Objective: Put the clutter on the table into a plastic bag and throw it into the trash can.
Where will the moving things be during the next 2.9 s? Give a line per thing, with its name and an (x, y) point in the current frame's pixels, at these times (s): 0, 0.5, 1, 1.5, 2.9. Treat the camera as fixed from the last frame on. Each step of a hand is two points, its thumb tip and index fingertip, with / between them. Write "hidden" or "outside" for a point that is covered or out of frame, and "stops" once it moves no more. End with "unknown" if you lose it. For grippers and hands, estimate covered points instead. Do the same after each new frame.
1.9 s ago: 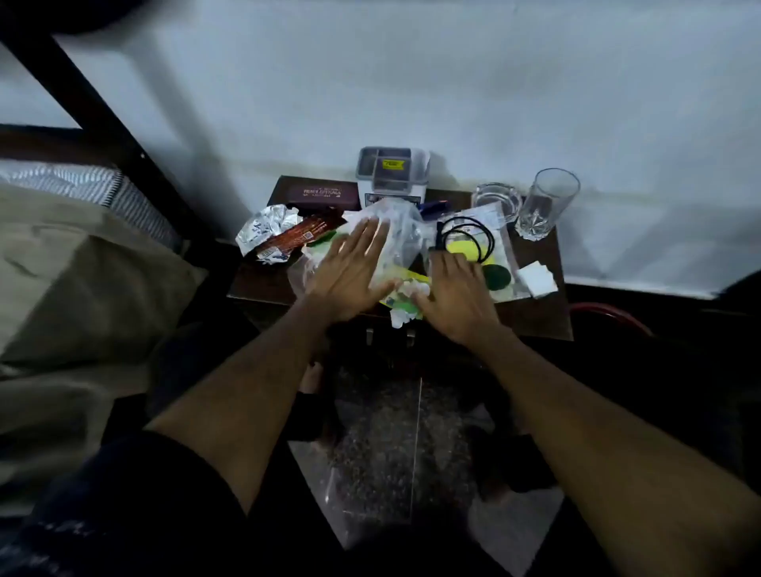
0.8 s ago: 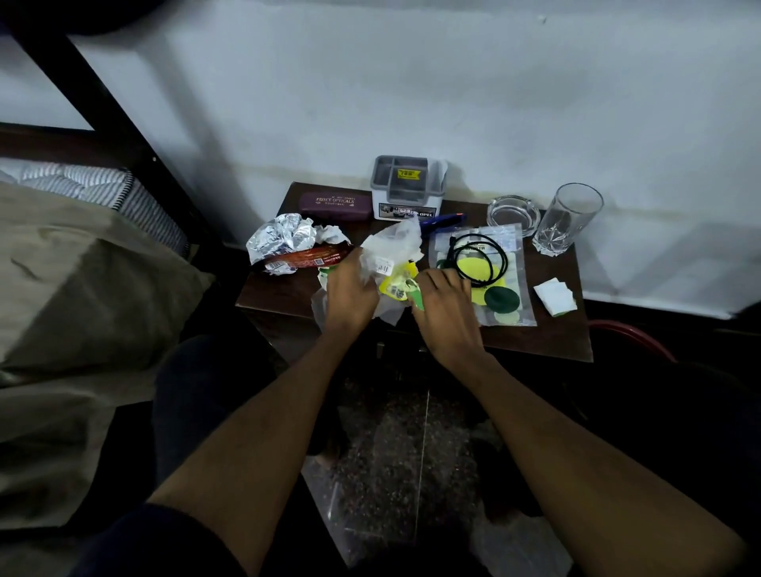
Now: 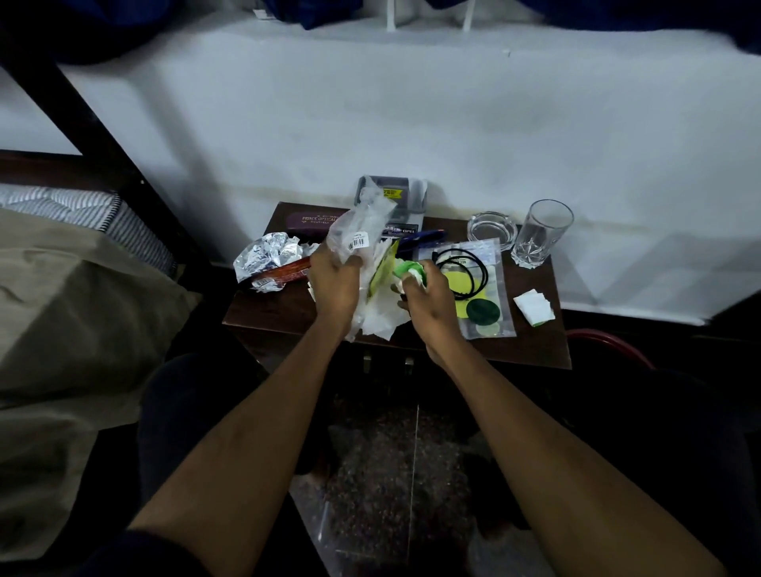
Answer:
translucent plastic bag: (360, 232) (375, 252) (376, 248) (311, 306) (644, 361)
yellow and green wrapper: (402, 269) (403, 272) (402, 267) (431, 278) (667, 354)
left hand: (364, 261)/(356, 250) (372, 277)/(376, 260) (383, 276)/(380, 267) (370, 285)/(361, 267) (532, 350)/(521, 305)
right hand: (405, 275)/(403, 271) (386, 279)/(395, 276) (379, 262)/(382, 275) (428, 281)/(430, 279) (645, 351)/(660, 349)

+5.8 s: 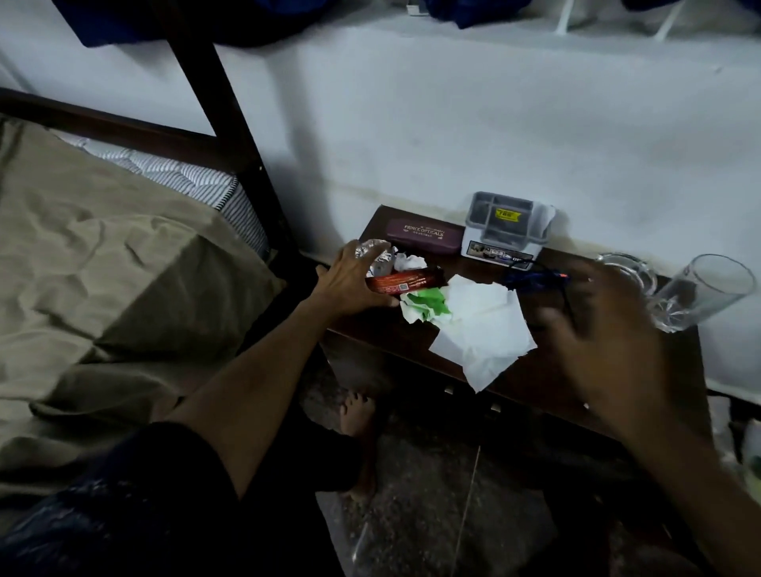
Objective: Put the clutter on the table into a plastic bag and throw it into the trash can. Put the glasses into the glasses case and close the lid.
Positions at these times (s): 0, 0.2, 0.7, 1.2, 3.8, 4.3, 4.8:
red wrapper with crumpled foil: hidden hidden (380, 271) (502, 208) outside hidden hidden
crumpled green and white wrapper: (426, 303) (417, 304) (397, 306) hidden hidden hidden hidden
blue-framed glasses: (533, 280) (533, 280) (533, 280) (533, 280) (533, 280) (519, 275) (525, 265)

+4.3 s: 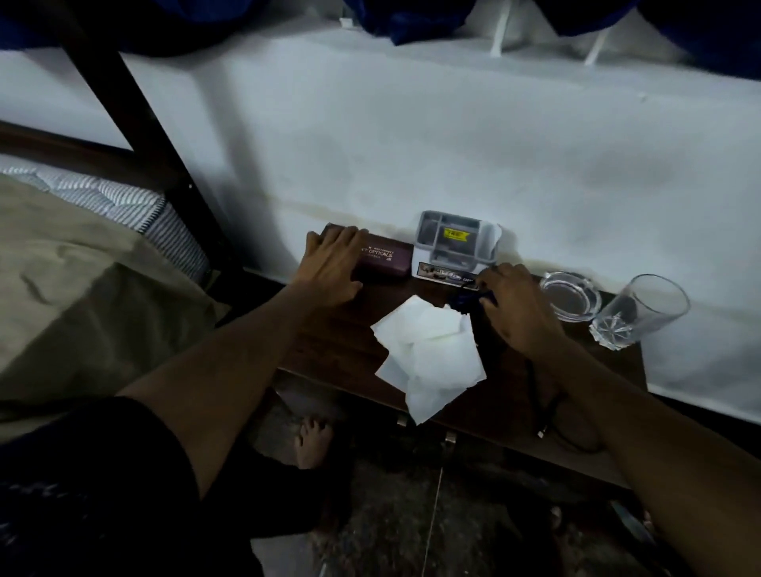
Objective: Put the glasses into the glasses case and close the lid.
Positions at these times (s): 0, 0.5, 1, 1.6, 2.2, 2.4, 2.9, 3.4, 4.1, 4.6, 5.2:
maroon glasses case: (373, 252) (370, 256) (367, 246) (399, 260) (474, 300) (494, 305) (495, 301) (500, 306) (508, 323) (500, 302) (507, 292)
blue-framed glasses: (468, 297) (474, 287) (493, 274) (530, 313) (562, 351) (551, 362) (554, 382) (567, 304) (563, 310) (499, 324) (499, 308)
left hand: (359, 287)/(362, 233) (353, 274)/(355, 245) (359, 262)/(354, 258) (381, 267)/(382, 262) (458, 306)/(460, 289) (479, 301)/(476, 286) (473, 268)/(485, 265) (476, 275)/(487, 273) (488, 278)/(492, 304) (490, 274)/(507, 303) (461, 256)/(478, 269)
right hand: (490, 302)/(483, 288) (492, 299)/(486, 288) (501, 281)/(491, 278) (528, 311)/(515, 286) (578, 345)/(552, 303) (575, 308)/(553, 307) (562, 329)/(560, 316) (628, 284)/(622, 268) (584, 274)/(571, 262) (498, 322)/(496, 304) (526, 340)/(551, 244)

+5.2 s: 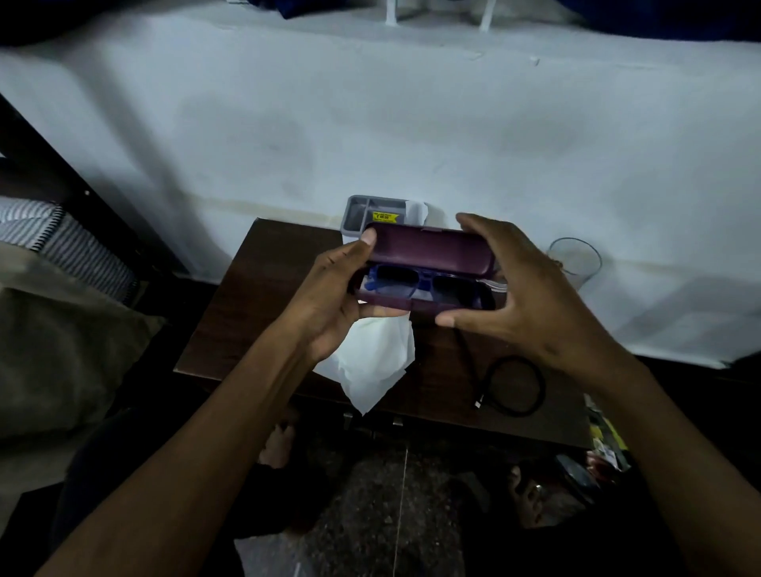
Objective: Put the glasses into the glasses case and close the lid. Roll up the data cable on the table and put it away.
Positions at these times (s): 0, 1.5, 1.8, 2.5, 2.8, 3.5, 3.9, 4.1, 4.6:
white tissue paper: (371, 357) (371, 357) (371, 357) (371, 357) (371, 357) (371, 357) (371, 357) (371, 357) (349, 322)
maroon glasses case: (428, 270) (427, 282) (423, 285) (422, 279) (373, 262) (272, 236) (277, 226) (292, 232) (290, 230)
left hand: (374, 238)/(398, 249) (415, 291)/(414, 259) (411, 296)/(411, 261) (405, 279)/(399, 262) (366, 275)/(364, 246) (255, 249)/(258, 232) (252, 257)/(259, 228) (290, 248)/(282, 223) (397, 402)/(411, 355)
right hand: (440, 317)/(460, 217) (452, 268)/(439, 265) (445, 270)/(435, 269) (424, 307)/(429, 265) (390, 282)/(393, 249) (298, 251)/(284, 227) (321, 259)/(300, 225) (436, 285)/(415, 252) (493, 340)/(489, 327)

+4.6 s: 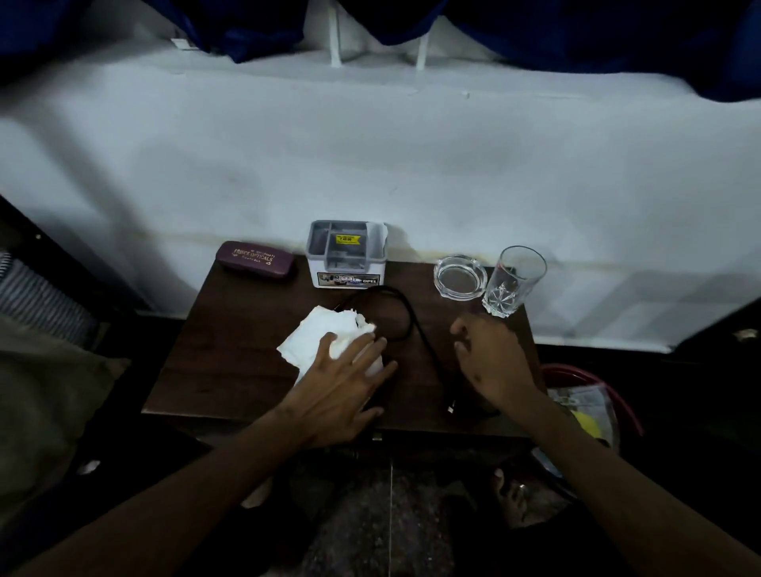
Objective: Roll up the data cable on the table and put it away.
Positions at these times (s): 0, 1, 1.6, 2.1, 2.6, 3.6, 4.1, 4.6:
white tissue paper: (321, 343) (273, 316) (263, 341) stops
black data cable: (426, 343) (405, 318) (391, 307) (391, 308) (406, 290) (408, 276) (398, 294) (398, 313)
left hand: (374, 416)/(383, 368) (281, 376)/(293, 348) (342, 307)/(329, 296) (355, 312)/(350, 306) (388, 298)/(385, 290) (378, 270)/(380, 289) (378, 235)/(389, 228) (361, 250)/(396, 210)
right hand: (459, 346)/(453, 334) (434, 341)/(432, 326) (421, 338)/(417, 330) (391, 328)/(414, 323) (413, 312)/(431, 288) (455, 165)/(430, 186) (415, 206)/(395, 221) (407, 226)/(427, 216)

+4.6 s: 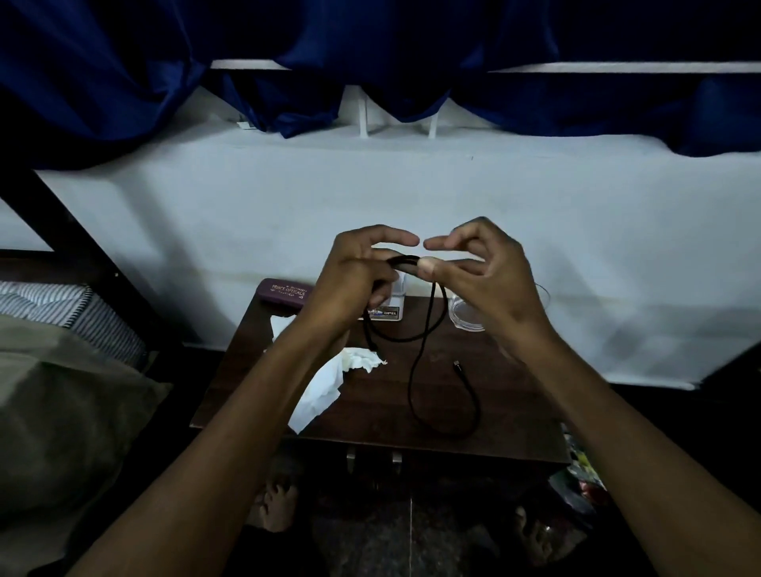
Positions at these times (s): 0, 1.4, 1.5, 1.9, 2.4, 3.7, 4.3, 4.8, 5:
black data cable: (410, 303) (395, 250) (388, 253) (398, 253) (394, 258) (427, 293) (389, 222) (422, 236) (431, 252)
left hand: (384, 282)/(412, 250) (361, 267)/(360, 220) (369, 279)/(365, 233) (384, 277)/(376, 248) (391, 279)/(385, 251) (383, 256)/(391, 253) (359, 239)/(367, 240) (429, 241)/(387, 213) (405, 232)/(415, 231)
right hand: (420, 262)/(436, 255) (443, 268)/(434, 265) (438, 254)/(429, 236) (400, 278)/(398, 288) (411, 261)/(395, 248) (422, 248)/(428, 262) (418, 233)/(405, 239) (417, 195)/(415, 212) (405, 214)/(412, 231)

